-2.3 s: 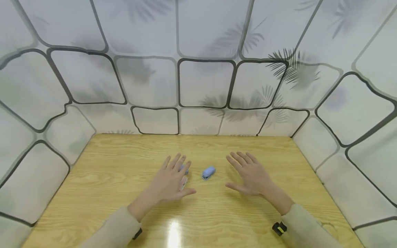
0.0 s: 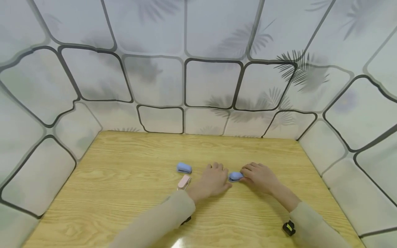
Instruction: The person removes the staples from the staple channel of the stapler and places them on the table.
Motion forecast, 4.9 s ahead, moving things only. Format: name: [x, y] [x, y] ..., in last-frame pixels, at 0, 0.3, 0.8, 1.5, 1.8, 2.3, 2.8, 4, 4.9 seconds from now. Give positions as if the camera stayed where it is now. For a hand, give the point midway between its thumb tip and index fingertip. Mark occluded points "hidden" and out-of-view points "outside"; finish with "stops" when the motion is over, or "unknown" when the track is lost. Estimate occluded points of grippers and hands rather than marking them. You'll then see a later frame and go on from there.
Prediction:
small blue stapler: [236, 176] [238, 177] [240, 175] [239, 175] [238, 175] [239, 175] [240, 174] [242, 173] [247, 173]
left hand: [228, 180] [231, 178] [233, 177] [233, 177] [233, 177] [234, 177] [234, 177] stops
right hand: [240, 176] [243, 176] [243, 175] [240, 175] [240, 176] [240, 175] [241, 174] [244, 172] [255, 169]

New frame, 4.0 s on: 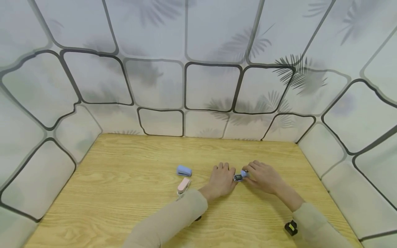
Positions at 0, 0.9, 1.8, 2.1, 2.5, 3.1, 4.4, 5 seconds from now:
strip of silver staples: hidden hidden hidden hidden hidden hidden [251, 179] [253, 192]
right hand: [244, 174] [255, 172] [257, 169] [255, 167] [248, 171] [243, 175] [251, 174] [253, 189]

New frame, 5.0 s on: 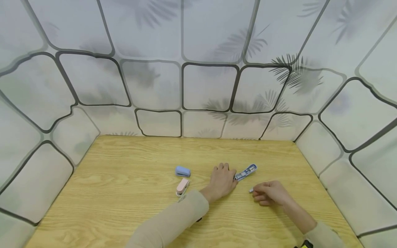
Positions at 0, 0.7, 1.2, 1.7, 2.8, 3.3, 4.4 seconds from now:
small pink stapler: [182, 187] [182, 187] [182, 187] hidden [182, 186] [191, 186] [205, 182]
left hand: [235, 179] [235, 178] [224, 177] [190, 180] [178, 192] [186, 191] [199, 187]
right hand: [252, 188] [252, 190] [244, 181] [216, 179] [184, 184] [194, 183] [207, 180]

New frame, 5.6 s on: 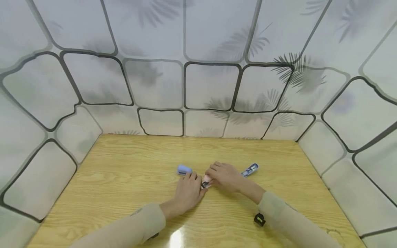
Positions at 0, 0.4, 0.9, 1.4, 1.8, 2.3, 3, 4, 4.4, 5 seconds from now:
small pink stapler: [207, 181] [209, 179] [211, 178] [215, 175] [217, 173] stops
strip of silver staples: hidden hidden hidden hidden hidden hidden hidden hidden [212, 179] [226, 180]
left hand: [203, 186] [203, 186] [204, 187] [208, 182] stops
right hand: [207, 179] [212, 174] [217, 171] [222, 167] [223, 167] [229, 166] [216, 175] [212, 178] [213, 178] [226, 178]

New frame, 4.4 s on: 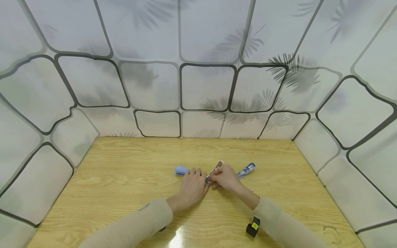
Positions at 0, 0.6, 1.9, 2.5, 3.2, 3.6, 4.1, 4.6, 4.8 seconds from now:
small blue stapler: [181, 170] [181, 170] [181, 170] [182, 171] [180, 173] [176, 177] [172, 183] stops
strip of silver staples: [209, 179] [223, 179] [217, 190] stops
left hand: [206, 182] [207, 182] [187, 178] [177, 172] [176, 174] [172, 181] [166, 187] stops
right hand: [210, 178] [224, 178] [208, 175] [189, 171] [185, 172] [180, 176] [175, 181] [170, 184] [170, 184]

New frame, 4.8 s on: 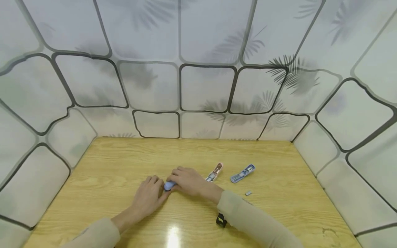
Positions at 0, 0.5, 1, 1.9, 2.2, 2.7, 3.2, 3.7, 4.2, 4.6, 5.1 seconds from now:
small blue stapler: [169, 185] [170, 184] [172, 183] [176, 180] [176, 180] [177, 180] [176, 180] [175, 181] [173, 183] stops
right hand: [169, 185] [170, 183] [174, 179] [182, 174] [185, 174] [186, 173] [186, 172] [181, 177] [174, 183] [171, 186] [171, 186]

